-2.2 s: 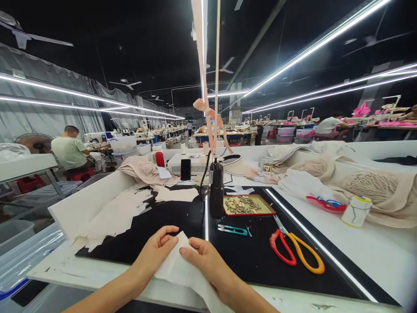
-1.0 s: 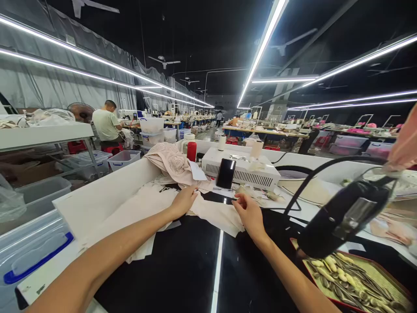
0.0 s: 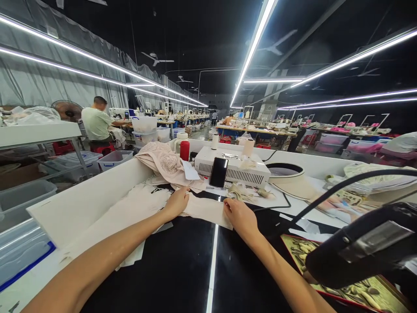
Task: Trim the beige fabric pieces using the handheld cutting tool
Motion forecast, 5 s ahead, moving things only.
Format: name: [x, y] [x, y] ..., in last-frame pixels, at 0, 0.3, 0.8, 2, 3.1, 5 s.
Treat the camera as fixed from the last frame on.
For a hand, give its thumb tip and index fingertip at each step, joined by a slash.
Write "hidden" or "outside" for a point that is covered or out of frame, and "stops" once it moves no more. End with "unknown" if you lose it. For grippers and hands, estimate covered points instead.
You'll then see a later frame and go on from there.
beige fabric piece: hidden hidden hidden [128, 226] [164, 289] outside
left hand: [193, 196]/[190, 191] [195, 198]/[193, 191] [193, 207]/[193, 198] [136, 200]/[134, 195] unknown
right hand: [222, 209]/[225, 203] [215, 212]/[215, 204] [213, 221]/[216, 216] [192, 267]/[179, 273] [175, 295]/[184, 311] unknown

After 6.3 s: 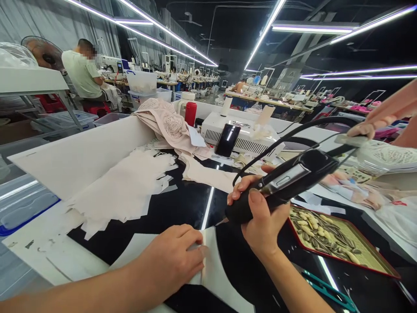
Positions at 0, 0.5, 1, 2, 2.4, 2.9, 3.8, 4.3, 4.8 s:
black handheld cutting tool: [281, 186] [287, 188] [287, 190] [284, 194] stops
beige fabric piece: [186, 265] [184, 264] [180, 262] [176, 262] stops
left hand: [203, 256]/[208, 255] [198, 256]/[205, 259] [211, 265]/[205, 266] [210, 258]/[207, 268] [209, 257]/[206, 265] [212, 264]/[205, 263] [215, 263]/[213, 246] [215, 265]/[212, 246] [214, 262]/[212, 247]
right hand: [248, 188]/[264, 170] [257, 189]/[269, 170] [259, 192]/[269, 174] [264, 196]/[268, 176] [259, 200]/[264, 180] [255, 198]/[263, 179] [252, 198]/[262, 179] [252, 197]/[262, 180] [246, 193]/[258, 179]

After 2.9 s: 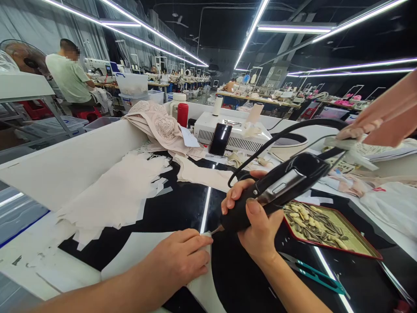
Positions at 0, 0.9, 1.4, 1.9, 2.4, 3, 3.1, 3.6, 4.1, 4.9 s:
black handheld cutting tool: [275, 191] [274, 190] [273, 190] [270, 190] [263, 191] [349, 245] [347, 248] [341, 246] [334, 243] [343, 258]
beige fabric piece: [174, 265] [173, 265] [172, 266] [172, 266] [173, 266] [159, 245] stops
left hand: [210, 263]/[203, 263] [213, 262]/[210, 246] [213, 264]/[209, 246] [212, 261]/[210, 246] [209, 259]/[209, 246] [198, 253]/[210, 255] [210, 274]/[219, 278] [214, 283]/[216, 280] [215, 285]/[220, 276] [212, 285]/[218, 279]
right hand: [246, 196]/[252, 176] [242, 196]/[252, 177] [242, 195]/[251, 177] [237, 192]/[248, 176] [230, 193]/[241, 177] [297, 249]/[296, 212] [298, 253]/[294, 215] [289, 252]/[287, 217] [286, 253]/[283, 215] [288, 268]/[286, 226]

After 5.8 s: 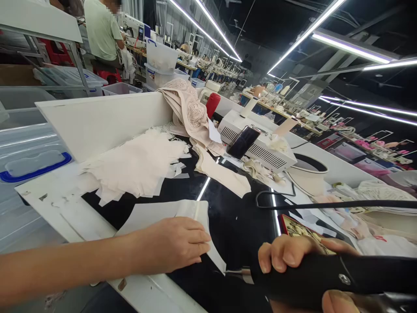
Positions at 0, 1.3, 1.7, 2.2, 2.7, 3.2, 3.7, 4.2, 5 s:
black handheld cutting tool: [345, 283] [353, 253] [362, 259] [370, 266] [387, 280] [397, 282] [374, 259] [356, 248] [342, 244]
beige fabric piece: [173, 222] [172, 219] [173, 219] [173, 217] [173, 217] [175, 214] stops
left hand: [204, 257]/[210, 253] [203, 259]/[213, 252] [202, 259]/[214, 252] [202, 260]/[214, 249] [207, 269]/[214, 264] [207, 254]/[213, 251] [206, 253]/[212, 249] [202, 253]/[212, 247] [203, 253]/[217, 245]
right hand: [334, 287]/[325, 242] [312, 244]/[318, 224] [318, 249]/[321, 226] [331, 256]/[330, 232] [330, 265]/[332, 239] [332, 269]/[333, 240] [318, 243]/[323, 223] [305, 233]/[314, 218] [294, 232]/[302, 217]

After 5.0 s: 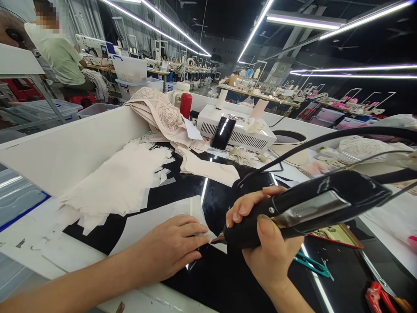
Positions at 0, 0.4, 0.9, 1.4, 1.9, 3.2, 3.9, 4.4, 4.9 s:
black handheld cutting tool: [301, 210] [322, 223] [318, 202] [313, 193] [315, 209] [274, 191] [282, 195] [284, 200] [280, 208]
beige fabric piece: [167, 221] [168, 221] [190, 221] [189, 257] [186, 254] [181, 254] [179, 254] stops
left hand: [202, 253]/[214, 241] [201, 253]/[213, 243] [182, 225]/[194, 224] [199, 242]/[203, 246] [212, 249]/[224, 235] [200, 247]/[211, 229] [203, 245]/[202, 231] [202, 246]/[204, 232] [200, 252]/[208, 234]
right hand: [261, 211]/[269, 194] [275, 220]/[283, 200] [275, 199]/[290, 183] [272, 190]/[284, 183] [276, 206]/[286, 194] [238, 195]/[250, 184] [247, 196]/[259, 185] [246, 201]/[254, 195] [244, 209]/[253, 191]

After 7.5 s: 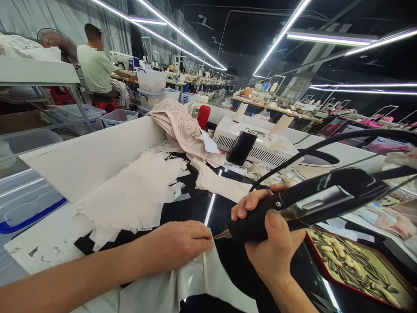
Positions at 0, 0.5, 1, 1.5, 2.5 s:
black handheld cutting tool: [306, 205] [305, 208] [314, 221] [351, 243] [330, 240]
beige fabric piece: [186, 278] [185, 277] [184, 278] [182, 284] [177, 288]
left hand: [204, 245]/[212, 250] [203, 246]/[212, 250] [204, 245]/[213, 249] [215, 261]/[215, 264] [206, 263]/[211, 267]
right hand: [266, 205]/[272, 190] [264, 207]/[272, 193] [268, 217]/[276, 201] [298, 234]/[300, 213] [279, 238]/[284, 217]

